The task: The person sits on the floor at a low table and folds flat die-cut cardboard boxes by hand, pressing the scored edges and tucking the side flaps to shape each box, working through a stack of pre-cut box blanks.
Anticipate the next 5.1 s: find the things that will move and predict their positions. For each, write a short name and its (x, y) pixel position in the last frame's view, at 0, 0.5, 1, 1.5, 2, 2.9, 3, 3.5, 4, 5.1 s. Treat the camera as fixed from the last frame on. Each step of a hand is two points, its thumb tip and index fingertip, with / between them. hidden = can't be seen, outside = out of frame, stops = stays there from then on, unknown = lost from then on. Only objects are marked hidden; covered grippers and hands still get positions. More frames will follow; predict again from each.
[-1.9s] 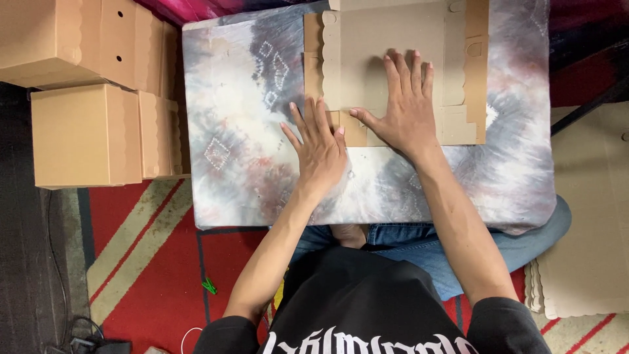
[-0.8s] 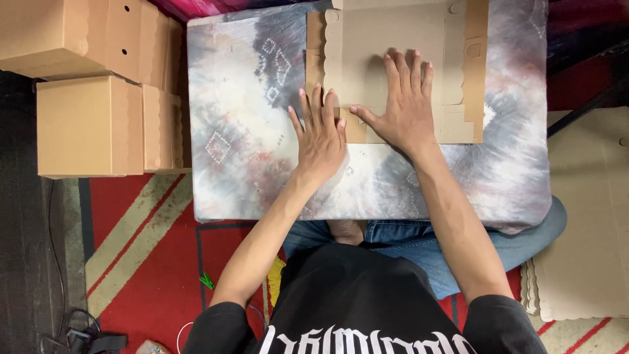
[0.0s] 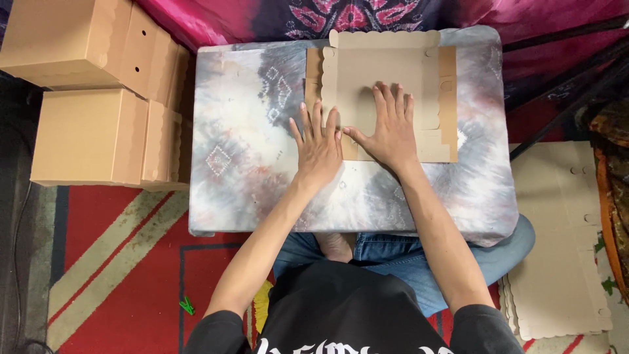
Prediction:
left hand: (340, 132)/(335, 108) (338, 130)/(339, 103) (336, 126)/(335, 98) (336, 124)/(335, 96) (335, 125)/(334, 95) (334, 133)/(327, 110) (334, 125)/(325, 101) (334, 124)/(328, 98) (336, 132)/(330, 107) (334, 139)/(328, 117)

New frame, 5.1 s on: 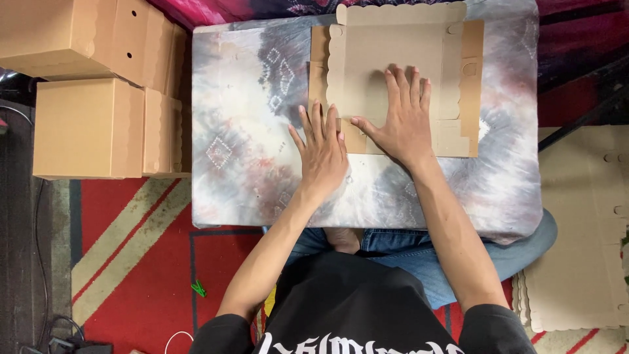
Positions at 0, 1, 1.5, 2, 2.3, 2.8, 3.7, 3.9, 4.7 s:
left hand: (341, 132)/(335, 107) (346, 118)/(334, 88) (344, 120)/(331, 88) (344, 132)/(331, 100) (347, 130)/(334, 99) (346, 125)/(332, 94) (344, 135)/(334, 102) (349, 116)/(340, 84) (345, 113)/(337, 85)

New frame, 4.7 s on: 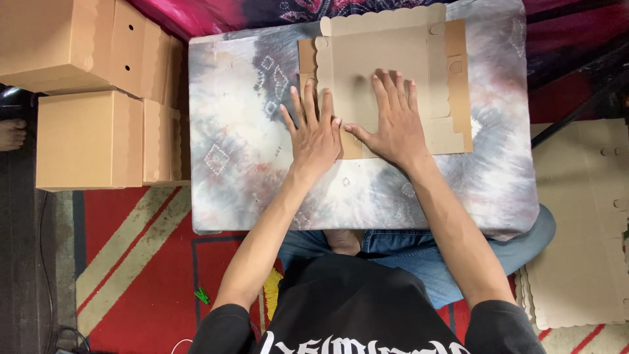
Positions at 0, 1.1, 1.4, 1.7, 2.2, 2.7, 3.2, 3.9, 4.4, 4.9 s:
left hand: (337, 118)/(328, 91) (338, 127)/(325, 98) (338, 146)/(327, 117) (340, 129)/(325, 97) (339, 136)/(330, 102) (339, 150)/(332, 116) (339, 157)/(332, 122) (338, 152)/(334, 117) (339, 151)/(335, 116) (338, 133)/(330, 101)

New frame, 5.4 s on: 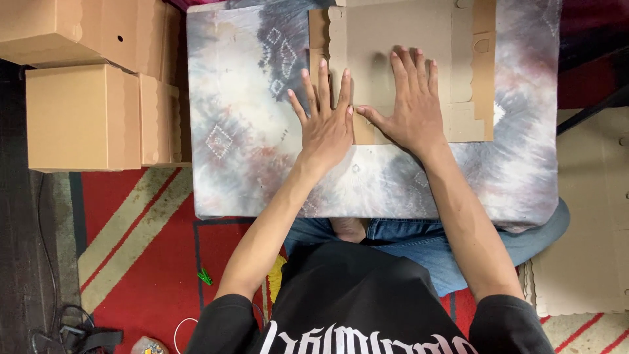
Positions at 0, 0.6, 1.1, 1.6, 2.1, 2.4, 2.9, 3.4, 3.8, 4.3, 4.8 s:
left hand: (350, 111)/(345, 72) (352, 110)/(336, 75) (351, 108)/(331, 73) (351, 108)/(330, 74) (348, 106)/(327, 75) (352, 126)/(333, 94) (355, 120)/(334, 88) (356, 119)/(332, 87) (353, 108)/(329, 78) (351, 110)/(328, 81) (353, 133)/(333, 102)

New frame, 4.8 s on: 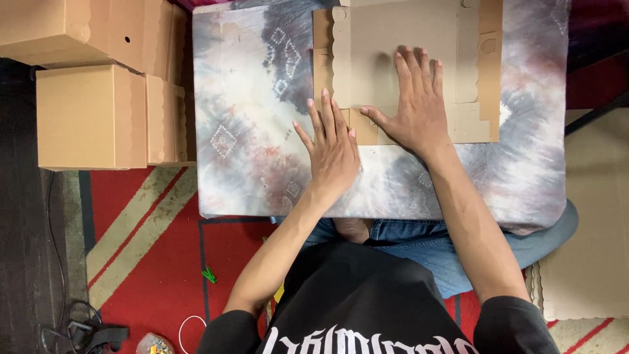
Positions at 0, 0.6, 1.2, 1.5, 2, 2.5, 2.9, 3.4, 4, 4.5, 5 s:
left hand: (355, 134)/(334, 102) (356, 133)/(337, 101) (354, 136)/(339, 101) (354, 110)/(338, 76) (354, 121)/(336, 86) (355, 129)/(338, 95) (355, 131)/(338, 97) (354, 129)/(336, 96) (354, 136)/(337, 104) (355, 125)/(336, 91) (353, 114)/(333, 81)

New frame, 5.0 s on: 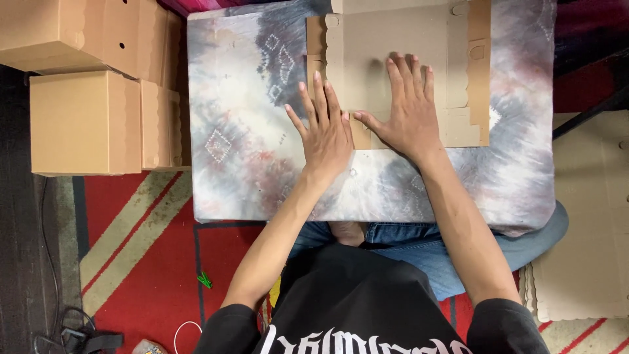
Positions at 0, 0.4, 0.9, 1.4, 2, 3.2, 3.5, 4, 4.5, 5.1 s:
flat die-cut cardboard box blank: (398, 69) (397, 68) (398, 68) (403, 73) (393, 105) (370, 110) (367, 111) (362, 110) (373, 108) (376, 111)
left hand: (348, 116)/(327, 84) (348, 118)/(326, 87) (347, 126)/(331, 91) (349, 136)/(339, 105) (367, 148)/(355, 115) (362, 175)/(372, 171) (378, 180)/(396, 146) (414, 159)/(394, 109) (429, 136)/(431, 81) (437, 92)/(431, 48)
right hand: (353, 114)/(392, 59) (353, 113)/(391, 58) (355, 113)/(392, 58) (354, 117)/(392, 63) (413, 126)/(446, 90) (432, 117)/(453, 84) (430, 115)/(458, 78) (442, 114)/(458, 84) (437, 128)/(450, 99) (434, 121)/(442, 103)

